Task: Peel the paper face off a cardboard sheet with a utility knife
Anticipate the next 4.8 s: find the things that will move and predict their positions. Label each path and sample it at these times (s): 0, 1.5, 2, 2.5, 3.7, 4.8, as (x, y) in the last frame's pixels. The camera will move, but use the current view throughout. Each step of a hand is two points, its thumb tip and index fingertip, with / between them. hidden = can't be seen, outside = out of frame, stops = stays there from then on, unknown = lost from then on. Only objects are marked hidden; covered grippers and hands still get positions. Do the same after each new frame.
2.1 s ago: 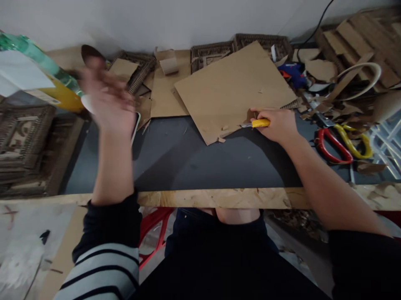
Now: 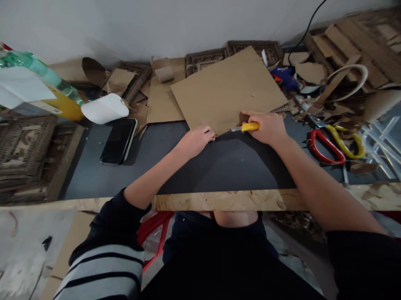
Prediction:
large brown cardboard sheet: (227, 92) (227, 92) (229, 89) (196, 77) (201, 95) (214, 95)
yellow utility knife: (250, 127) (251, 126) (254, 129) (272, 123) (250, 128) (295, 99)
left hand: (212, 137)/(213, 141) (198, 164)/(199, 165) unknown
right hand: (245, 124)/(249, 128) (247, 126)/(248, 128) (246, 128)/(252, 131) (255, 114)/(258, 124) (238, 129)/(240, 130) (261, 100)/(284, 107)

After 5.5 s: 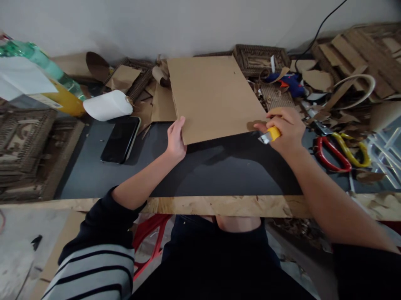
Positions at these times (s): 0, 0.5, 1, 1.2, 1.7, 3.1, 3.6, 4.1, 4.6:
large brown cardboard sheet: (211, 96) (209, 91) (205, 99) (205, 98) (206, 94) stops
yellow utility knife: (273, 134) (264, 134) (250, 140) (247, 144) (248, 135) (250, 140) stops
left hand: (185, 115)/(187, 121) (183, 114)/(178, 109) (207, 148)/(210, 134) (211, 148)/(214, 138) (224, 142)/(223, 125) (221, 138)/(222, 140) stops
right hand: (253, 125)/(266, 132) (248, 129)/(254, 134) (236, 145)/(249, 143) (233, 148)/(243, 145) (234, 138)/(238, 124) (250, 129)/(254, 139) (249, 130)/(254, 140) (251, 130)/(257, 141) (254, 131)/(258, 141)

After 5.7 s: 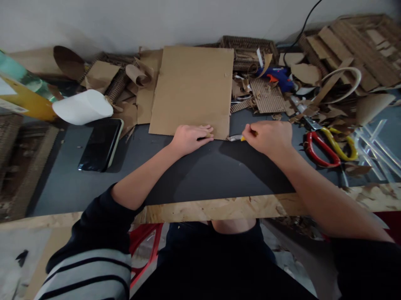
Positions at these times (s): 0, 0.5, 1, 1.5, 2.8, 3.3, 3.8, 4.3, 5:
yellow utility knife: (244, 137) (243, 139) (245, 136) (257, 123) (264, 124) (256, 124) (254, 119) (251, 134) (248, 138)
left hand: (211, 138)/(213, 140) (211, 138)/(212, 140) (211, 138)/(212, 140) (211, 137)/(212, 139) (211, 138)/(212, 140) (211, 137)/(213, 140) (213, 137)/(214, 135) (211, 138)/(219, 137) (200, 125)/(211, 119)
right hand: (247, 127)/(251, 137) (246, 128)/(250, 137) (244, 125)/(252, 136) (242, 122)/(237, 124) (227, 134)/(228, 142) (247, 115)/(243, 107) (247, 122)/(244, 118) (241, 145)/(238, 132) (230, 150)/(233, 130)

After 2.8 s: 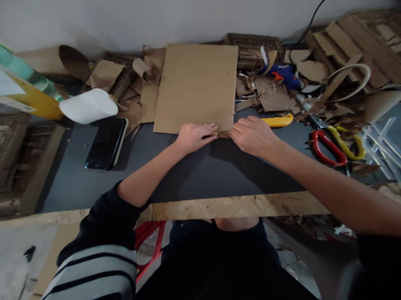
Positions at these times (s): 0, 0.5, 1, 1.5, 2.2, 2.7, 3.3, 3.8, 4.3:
yellow utility knife: (269, 122) (261, 122) (259, 118) (256, 132) (253, 136) (257, 129) (250, 141) (250, 142) (252, 138)
left hand: (215, 136)/(216, 139) (215, 136)/(216, 138) (217, 136)/(218, 134) (215, 136)/(223, 135) (204, 124)/(215, 117) (211, 127)/(222, 120) (219, 139)/(219, 130) (216, 137)/(214, 137) (214, 137)/(213, 136)
right hand: (231, 133)/(232, 141) (252, 114)/(248, 105) (252, 120)/(248, 116) (246, 144)/(242, 131) (235, 149)/(237, 129) (239, 131)/(239, 120) (237, 135)/(233, 135) (237, 137)/(233, 136) (242, 136)/(234, 133)

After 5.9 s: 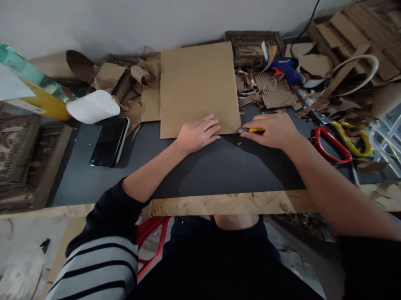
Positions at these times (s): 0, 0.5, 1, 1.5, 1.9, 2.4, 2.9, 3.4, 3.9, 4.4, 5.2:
left hand: (218, 136)/(218, 128) (213, 127)/(221, 118) (211, 124)/(220, 113) (210, 124)/(221, 113) (211, 123)/(220, 114) (214, 126)/(221, 117) (213, 125)/(221, 116) (213, 126)/(222, 118) (214, 126)/(219, 117) (212, 125)/(219, 116) (213, 130)/(221, 121)
right hand: (239, 132)/(240, 129) (236, 130)/(240, 121) (235, 131)/(234, 122) (237, 131)/(236, 123) (236, 131)/(236, 123) (239, 128)/(238, 120) (238, 130)/(237, 122) (238, 133)/(238, 124) (236, 131)/(236, 123) (234, 131)/(236, 121) (239, 126)/(242, 113)

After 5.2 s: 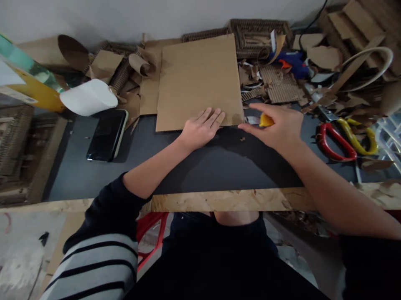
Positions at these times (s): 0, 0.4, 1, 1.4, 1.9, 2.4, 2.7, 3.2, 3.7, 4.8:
yellow utility knife: (266, 121) (251, 136) (251, 130) (259, 136) (249, 140) (255, 138) (247, 140) (246, 136) (249, 133) (259, 127)
left hand: (216, 125)/(223, 116) (222, 134)/(226, 125) (221, 132)/(226, 125) (222, 134)/(225, 125) (224, 134)/(224, 124) (223, 134)/(224, 124) (222, 133)/(224, 123) stops
right hand: (243, 121)/(247, 108) (244, 137)/(234, 133) (249, 130)/(242, 125) (252, 133)/(238, 128) (244, 133)/(241, 135) (248, 136)/(239, 136) (243, 132)/(240, 135) (245, 135)/(238, 129) (247, 133)/(241, 126) (252, 127)/(242, 120)

